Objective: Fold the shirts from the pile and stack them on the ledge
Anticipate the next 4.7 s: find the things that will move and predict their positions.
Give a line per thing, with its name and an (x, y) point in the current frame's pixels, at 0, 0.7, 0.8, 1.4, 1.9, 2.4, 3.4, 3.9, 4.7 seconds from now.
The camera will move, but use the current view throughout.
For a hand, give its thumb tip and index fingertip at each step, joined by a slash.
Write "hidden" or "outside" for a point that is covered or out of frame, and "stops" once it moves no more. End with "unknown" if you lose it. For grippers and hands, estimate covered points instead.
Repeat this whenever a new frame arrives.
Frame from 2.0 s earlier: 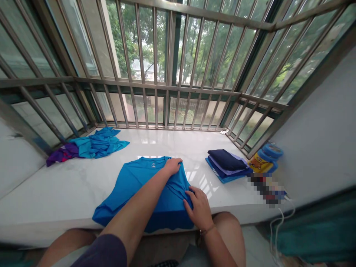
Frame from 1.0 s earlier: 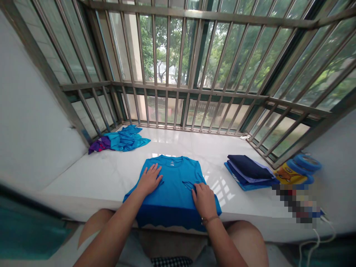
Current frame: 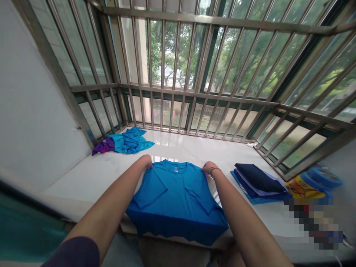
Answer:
blue T-shirt: (175, 200) (176, 202) (176, 204) (175, 204) (175, 203) (180, 195) (178, 201) (179, 203) (180, 199)
right hand: (201, 170)/(203, 171) (213, 183)/(212, 184) (215, 194)/(213, 194) (207, 190)/(208, 193) (205, 177)/(200, 169) (209, 160)/(207, 160) (193, 199)/(194, 185) (209, 187)/(208, 179) (220, 188)/(218, 188)

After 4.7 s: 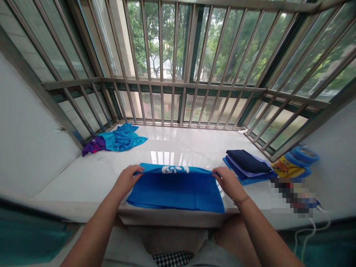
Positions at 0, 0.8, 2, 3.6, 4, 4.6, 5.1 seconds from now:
blue T-shirt: (176, 188) (177, 189) (180, 188) (242, 144) (241, 151) stops
left hand: (142, 173)/(142, 173) (151, 179)/(152, 170) (146, 183)/(148, 175) stops
right hand: (213, 175)/(211, 175) (194, 191)/(195, 178) (171, 181)/(172, 175) (265, 130)/(266, 130) (256, 149)/(260, 146) (239, 149)/(250, 145) (239, 150)/(242, 149)

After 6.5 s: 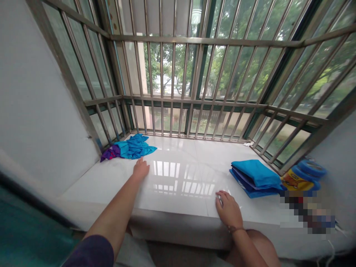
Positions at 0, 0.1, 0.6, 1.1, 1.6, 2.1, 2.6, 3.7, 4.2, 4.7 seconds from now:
blue T-shirt with chest logos: (136, 145) (136, 145) (142, 145) (190, 199) (176, 198) (177, 198) (185, 203) (181, 222) (173, 221) (189, 224)
left hand: (148, 166)/(147, 163) (148, 164)/(145, 162) (150, 160)/(152, 161) (190, 249)/(196, 241) (166, 186)/(162, 183) (155, 180)/(153, 183) unknown
right hand: (219, 199)/(216, 194) (219, 199)/(217, 194) (220, 200)/(217, 194) (212, 203)/(210, 193) (188, 215)/(181, 207) (200, 185)/(195, 188) (240, 197)/(236, 202) (197, 232)/(195, 235) (210, 234)/(210, 229) (256, 224)/(252, 216)

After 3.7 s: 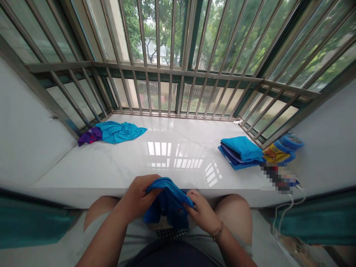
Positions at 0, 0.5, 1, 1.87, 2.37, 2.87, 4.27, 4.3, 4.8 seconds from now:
blue T-shirt with chest logos: (169, 202) (160, 201) (177, 204) (219, 214) (180, 201) (170, 187) (175, 169) stops
left hand: (163, 183)/(160, 192) (131, 180)/(126, 189) (121, 197)/(114, 200) (194, 230)/(198, 215) (112, 187)/(111, 181) (108, 153)/(103, 163) (150, 188)/(152, 175) (149, 186)/(151, 175) (135, 156)/(132, 161)
right hand: (185, 203)/(184, 205) (198, 204)/(198, 200) (240, 193)/(236, 186) (238, 209)/(229, 196) (253, 201)/(245, 193) (236, 171)/(233, 169) (181, 191)/(185, 183) (182, 187)/(186, 181) (180, 167)/(185, 157)

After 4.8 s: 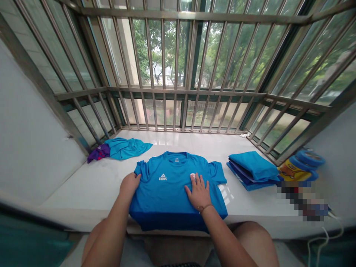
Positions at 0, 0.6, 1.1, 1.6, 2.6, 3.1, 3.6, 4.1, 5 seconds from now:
blue T-shirt with chest logos: (178, 189) (185, 189) (185, 189) (182, 189) (179, 189) (182, 189) (176, 189) stops
left hand: (140, 173)/(137, 179) (150, 196)/(151, 193) (155, 197)/(158, 191) (141, 186)/(142, 185) (160, 169)/(158, 162) (159, 168)/(155, 160) (158, 166)/(155, 159) (195, 162)/(191, 162) (203, 172)/(203, 166)
right hand: (186, 186)/(191, 175) (188, 187)/(191, 175) (177, 169)/(179, 168) (159, 155)/(161, 157) (199, 165)/(199, 162) (220, 168)/(222, 170) (192, 195)/(188, 189) (211, 188)/(208, 184) (201, 199)/(197, 187)

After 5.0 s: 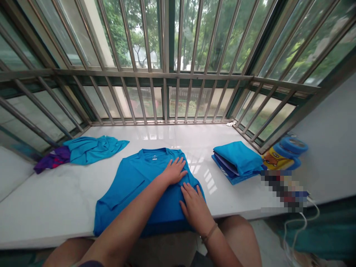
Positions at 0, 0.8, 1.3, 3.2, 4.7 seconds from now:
left hand: (186, 170)/(186, 162) (141, 155)/(144, 153) (139, 152)/(140, 154) (187, 165)/(190, 157) (183, 159)/(185, 154)
right hand: (183, 201)/(178, 188) (177, 157)/(177, 152) (187, 147)/(188, 150) unknown

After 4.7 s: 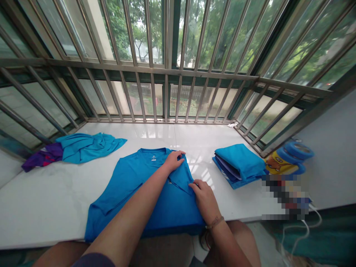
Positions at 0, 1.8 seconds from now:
blue T-shirt with chest logos: (149, 194) (153, 206)
right hand: (195, 190)/(189, 186) (181, 201)/(180, 200)

